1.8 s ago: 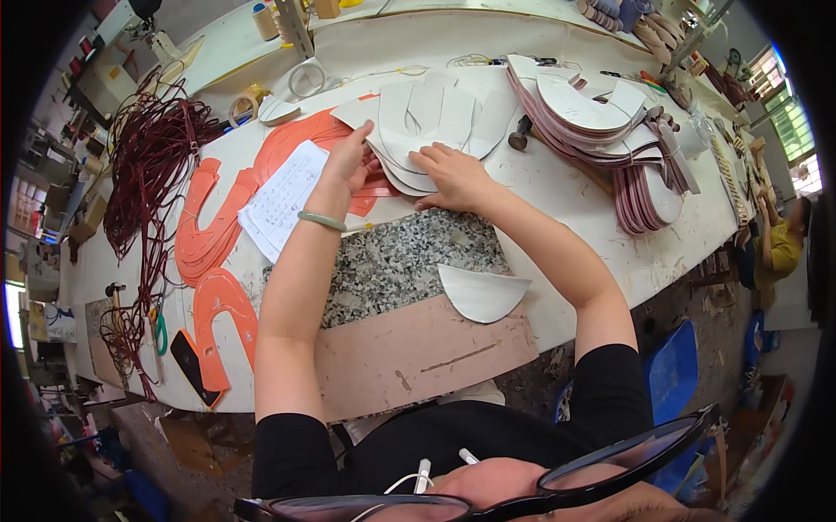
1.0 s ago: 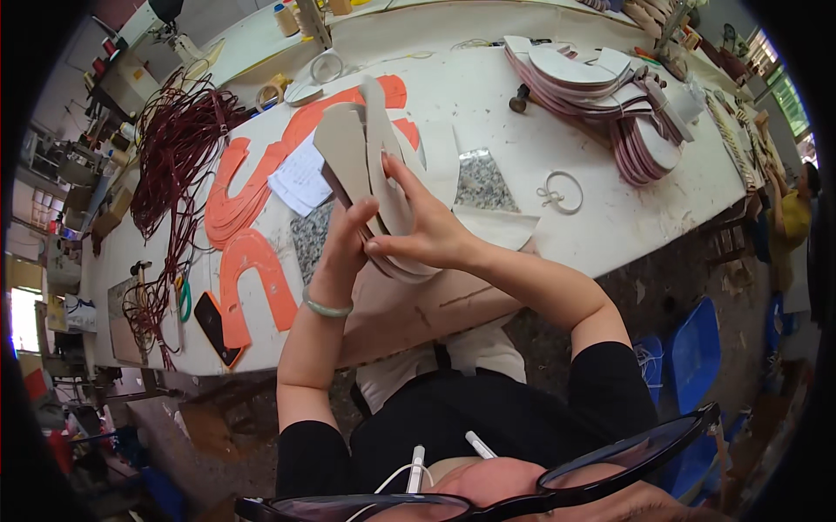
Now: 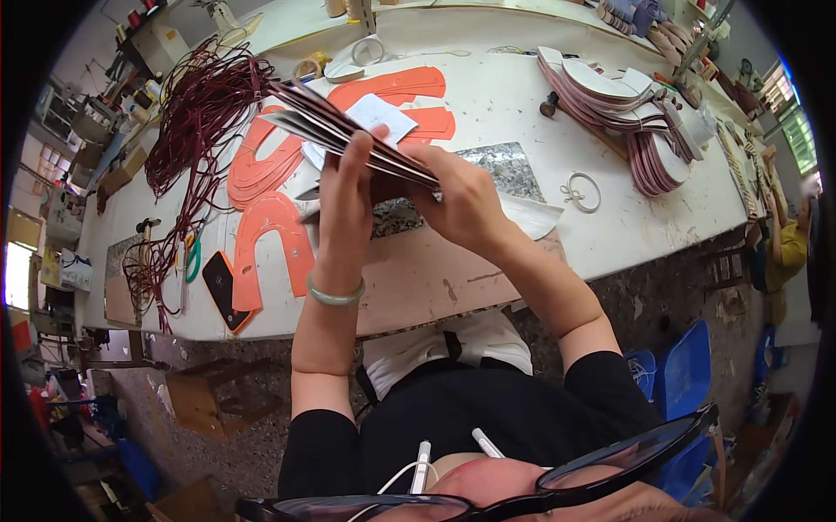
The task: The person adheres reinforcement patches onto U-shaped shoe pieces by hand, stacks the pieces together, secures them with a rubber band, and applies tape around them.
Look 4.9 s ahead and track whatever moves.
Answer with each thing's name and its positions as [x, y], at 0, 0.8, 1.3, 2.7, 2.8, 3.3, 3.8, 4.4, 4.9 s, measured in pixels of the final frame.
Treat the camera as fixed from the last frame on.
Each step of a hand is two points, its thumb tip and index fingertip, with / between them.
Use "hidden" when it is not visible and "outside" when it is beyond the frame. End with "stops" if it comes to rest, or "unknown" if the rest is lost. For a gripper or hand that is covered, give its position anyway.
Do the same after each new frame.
stack of maroon and white U-shaped shoe pieces: [355, 141] [322, 150] [349, 134] [407, 174] [429, 179] [439, 152] [484, 118] [454, 55] [425, 86]
single glossy maroon U-shaped shoe piece: hidden hidden hidden hidden hidden hidden hidden [609, 130] [541, 159]
thin rubber band: hidden hidden hidden hidden hidden [589, 191] [557, 145] [474, 91] [411, 60]
left hand: [350, 134]/[366, 127] [353, 177]/[344, 109] [361, 158]/[368, 145] [411, 235]/[433, 173] [430, 245]/[450, 184] [411, 215]/[441, 164] [462, 176]/[478, 125] [461, 65]/[444, 44] [383, 55]/[422, 51]
right hand: [414, 185]/[408, 146] [398, 215]/[405, 182] [386, 226]/[374, 176] [435, 160]/[425, 157] [442, 166]/[431, 160] [637, 195]/[584, 110] [625, 151]/[574, 89] [483, 133]/[501, 59] [548, 149]/[572, 124]

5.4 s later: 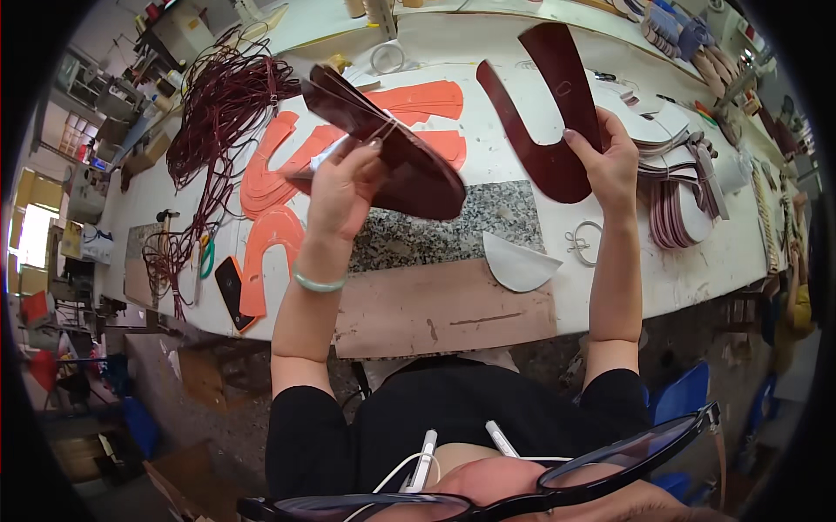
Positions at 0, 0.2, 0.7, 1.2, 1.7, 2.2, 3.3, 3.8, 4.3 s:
stack of maroon and white U-shaped shoe pieces: [389, 150] [394, 161] [361, 146] [317, 219] [336, 230] [340, 241] [343, 266] [371, 252] [376, 224]
single glossy maroon U-shaped shoe piece: [562, 163] [567, 175] [534, 185] [517, 123] [316, 200] hidden hidden hidden hidden
thin rubber band: [381, 130] [387, 136] [362, 138] [294, 198] [339, 231] [336, 246] [380, 156] [500, 66] [400, 214]
left hand: [367, 145]/[375, 135] [383, 152]/[376, 145] [347, 147]/[362, 138] [273, 207]/[310, 164] [318, 233]/[338, 202] [320, 237]/[346, 207] [299, 281]/[363, 254] [351, 282]/[374, 244] [347, 226]/[370, 195]
right hand: [570, 131]/[581, 107] [575, 135]/[583, 102] [542, 136]/[537, 86] [525, 101]/[519, 56] [361, 239]/[346, 213] [355, 244]/[350, 240] [409, 81]/[442, 99] [510, 57]/[500, 63] [395, 224]/[365, 195]

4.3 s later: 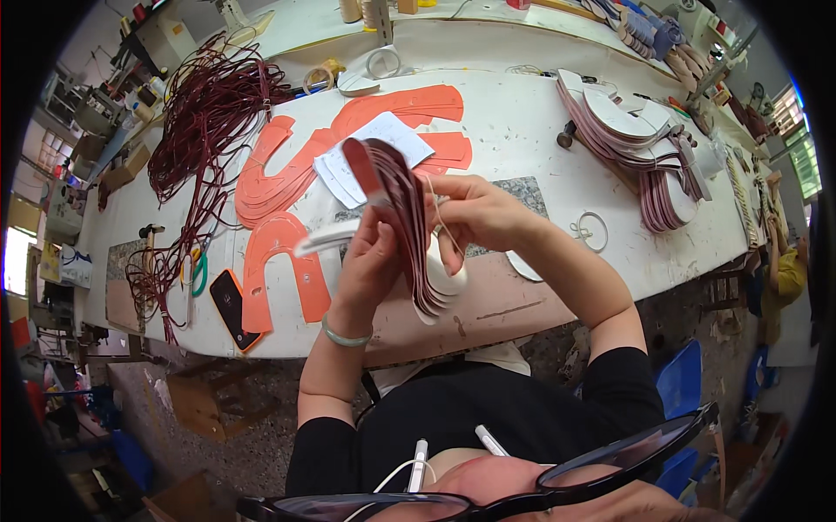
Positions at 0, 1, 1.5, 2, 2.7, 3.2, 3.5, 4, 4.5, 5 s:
stack of maroon and white U-shaped shoe pieces: [405, 222] [442, 169] [443, 103] [574, 91] [656, 106] stops
thin rubber band: [435, 209] [498, 147] [457, 71] [587, 28] hidden hidden hidden hidden hidden hidden
white half-moon patches: [522, 268] [522, 268] [522, 268] [522, 268] [522, 268] [522, 268] [538, 261] [502, 185] [517, 103] [517, 103]
thick stack of white and maroon U-shaped shoe pieces: [617, 115] [617, 115] [617, 115] [617, 115] [617, 115] [617, 115] [617, 115] [617, 115] [617, 115] [598, 114]
left hand: [380, 223]/[398, 192] [435, 175]/[440, 152] [439, 78]/[453, 72] [459, 159]/[447, 105] [415, 210]/[419, 189] [494, 267]/[497, 234] [517, 268]/[526, 229] [486, 208]/[471, 169] [474, 209]/[460, 178] [477, 212]/[469, 189]
right hand: [433, 219]/[393, 192] [531, 195]/[454, 106] [506, 190]/[547, 102] [626, 98]/[628, 78] [653, 171]/[652, 160] [592, 256]/[588, 241] [549, 269]/[553, 240] [533, 183]/[534, 174] [592, 156]/[609, 114] [589, 129]/[596, 103]

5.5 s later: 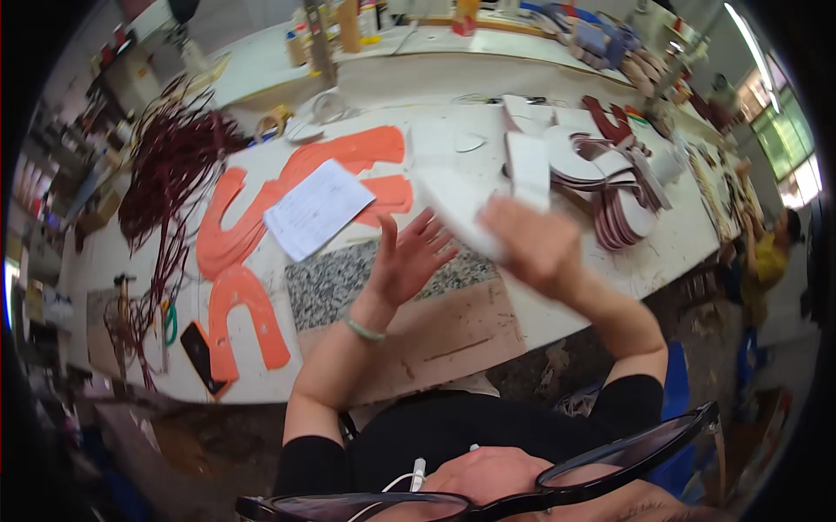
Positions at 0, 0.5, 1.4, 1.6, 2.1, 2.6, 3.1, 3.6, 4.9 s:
thick stack of white and maroon U-shaped shoe pieces: [477, 196] [385, 284] [370, 350] [366, 327] [389, 322] [385, 316] [354, 290] [338, 290] [356, 320]
pale rubber band: hidden [363, 275] [405, 319] [401, 318] [417, 330] hidden hidden hidden hidden
left hand: [388, 209]/[440, 205] [388, 317]/[397, 274] [348, 320]/[310, 280] [401, 350]/[380, 307] [412, 379]/[381, 305] [307, 360]/[366, 296] [300, 271]/[353, 264] [313, 281]/[355, 259] [341, 331]/[350, 316]
right hand: [501, 245]/[485, 213] [385, 286]/[389, 272] [448, 330]/[448, 319] [421, 327]/[425, 318] [435, 341]/[439, 335] [520, 266]/[525, 251] [449, 101]/[448, 86] [437, 94]/[435, 82] [394, 300]/[391, 259]

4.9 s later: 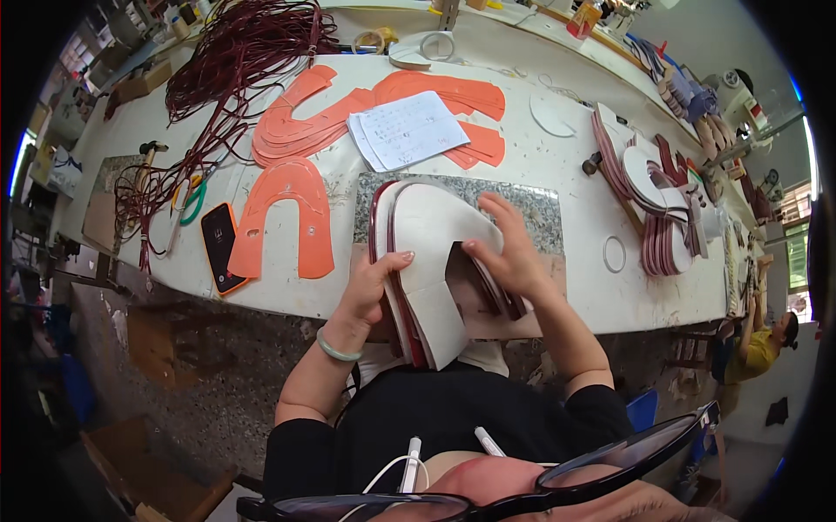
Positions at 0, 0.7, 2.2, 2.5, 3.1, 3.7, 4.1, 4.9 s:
thick stack of white and maroon U-shaped shoe pieces: [431, 248] [452, 249] [409, 261] [390, 258] [374, 256] [351, 265] [279, 233] [354, 231]
small batch of white-backed U-shaped shoe pieces: hidden hidden [494, 216] [589, 181] [552, 201] stops
small batch of white-backed U-shaped shoe pieces: hidden hidden hidden hidden hidden [423, 231] [569, 187] [532, 174]
clear plastic film: hidden hidden [398, 246] [379, 243] [413, 250] hidden hidden hidden
left hand: [408, 256]/[418, 244] [447, 254]/[457, 231] [394, 286]/[400, 252] [366, 284]/[369, 249] [369, 275]/[367, 239] [339, 290]/[358, 253] [206, 295]/[259, 268] [328, 253]/[352, 212]
right hand: [470, 241]/[483, 199] [470, 286]/[497, 224] [523, 269]/[523, 215] [575, 245]/[596, 195] [463, 276]/[454, 264] [402, 314]/[412, 224] [615, 185]/[582, 187] [568, 199]/[536, 181]

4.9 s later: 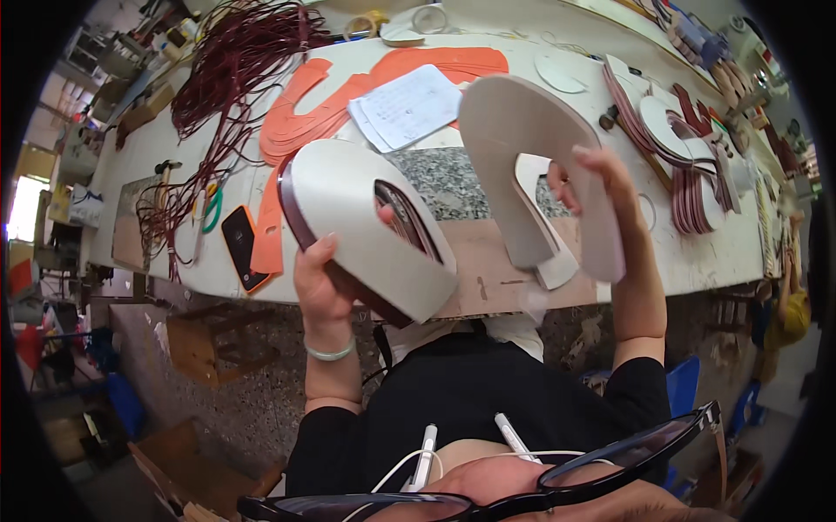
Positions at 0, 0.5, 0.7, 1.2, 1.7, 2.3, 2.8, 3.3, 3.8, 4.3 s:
thick stack of white and maroon U-shaped shoe pieces: [355, 215] [255, 199] [210, 217] [352, 193] [189, 263] [294, 232] [416, 174] [438, 175] stops
small batch of white-backed U-shaped shoe pieces: [529, 130] [499, 101] [435, 153] [439, 160] [444, 170] [444, 170] [444, 170] hidden hidden hidden
white-backed U-shaped shoe piece: hidden hidden hidden [454, 183] [443, 168] [450, 157] hidden hidden hidden hidden
left hand: [330, 240]/[353, 196] [190, 307]/[213, 256] [175, 324]/[169, 283] [356, 224]/[367, 200] [154, 350]/[165, 274] [332, 272]/[286, 243] [377, 350]/[356, 262] [402, 161]/[378, 129] [384, 148]/[431, 155] [394, 151]/[436, 157]
right hand: [576, 155]/[542, 139] [598, 108]/[536, 91] [477, 162]/[467, 146] [492, 198]/[494, 151] [461, 170]/[463, 151] [561, 160]/[571, 122] [440, 143]/[423, 130] [439, 164]/[441, 125] [458, 153]/[452, 119] [452, 160]/[451, 126]

